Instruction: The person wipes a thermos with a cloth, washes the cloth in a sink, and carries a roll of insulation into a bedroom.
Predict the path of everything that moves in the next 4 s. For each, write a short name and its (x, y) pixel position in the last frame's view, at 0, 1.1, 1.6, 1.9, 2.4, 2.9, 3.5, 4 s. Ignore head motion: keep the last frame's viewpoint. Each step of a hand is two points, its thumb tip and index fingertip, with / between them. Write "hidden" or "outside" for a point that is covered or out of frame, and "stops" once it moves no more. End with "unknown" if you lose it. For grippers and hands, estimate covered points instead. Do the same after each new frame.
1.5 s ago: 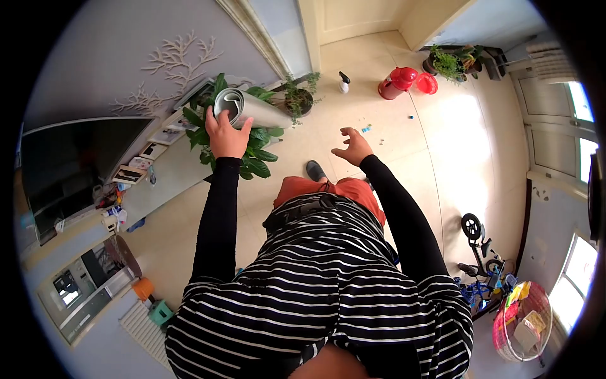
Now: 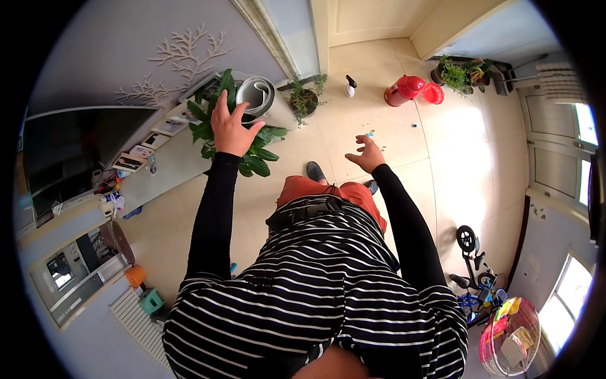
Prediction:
silver insulation roll: (268, 103) (311, 114) (372, 139) (423, 132) (483, 156) (487, 184) (456, 225) (415, 266)
left hand: (259, 122)/(247, 106) (296, 143)/(285, 126) (379, 181)/(378, 147) (373, 189)/(378, 113) (437, 193)/(441, 133) (469, 200)/(479, 168) (520, 101)/(516, 89) (500, 156)/(502, 164)

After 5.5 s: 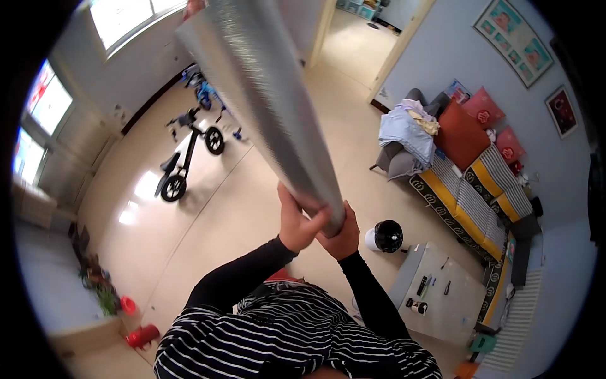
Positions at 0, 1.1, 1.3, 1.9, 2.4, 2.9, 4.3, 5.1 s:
silver insulation roll: (298, 161) (343, 27) (349, 17) (354, 9) (376, 7) (388, 6) (444, 32) (473, 63)
left hand: (327, 208)/(297, 175) (337, 33)/(329, 23) (346, 19)/(343, 11) (352, 11)/(350, 5) (373, 8)/(372, 3) (387, 7)/(385, 3) (439, 32)/(445, 32) (468, 62)/(471, 63)
right hand: (318, 228)/(343, 200) (326, 42)/(328, 38) (338, 23)/(340, 23) (353, 8)/(351, 13) (374, 6)/(374, 11) (387, 5)/(387, 9) (441, 29)/(446, 32) (469, 59)/(473, 64)

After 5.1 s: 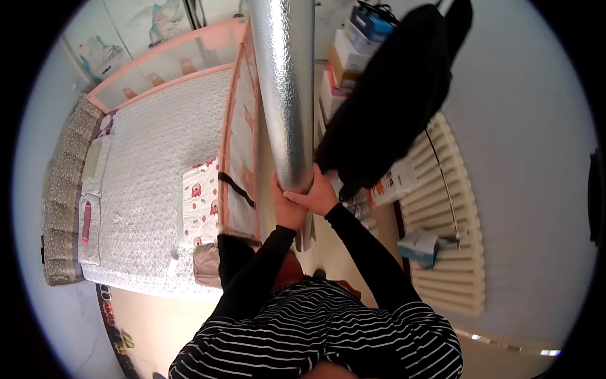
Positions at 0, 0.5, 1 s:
silver insulation roll: (294, 161) (285, 61) (285, 20)
left hand: (311, 191)/(274, 171) (282, 87)/(270, 69) (289, 22)/(279, 12)
right hand: (288, 194)/(305, 164) (275, 74)/(288, 63) (278, 39)/(289, 35)

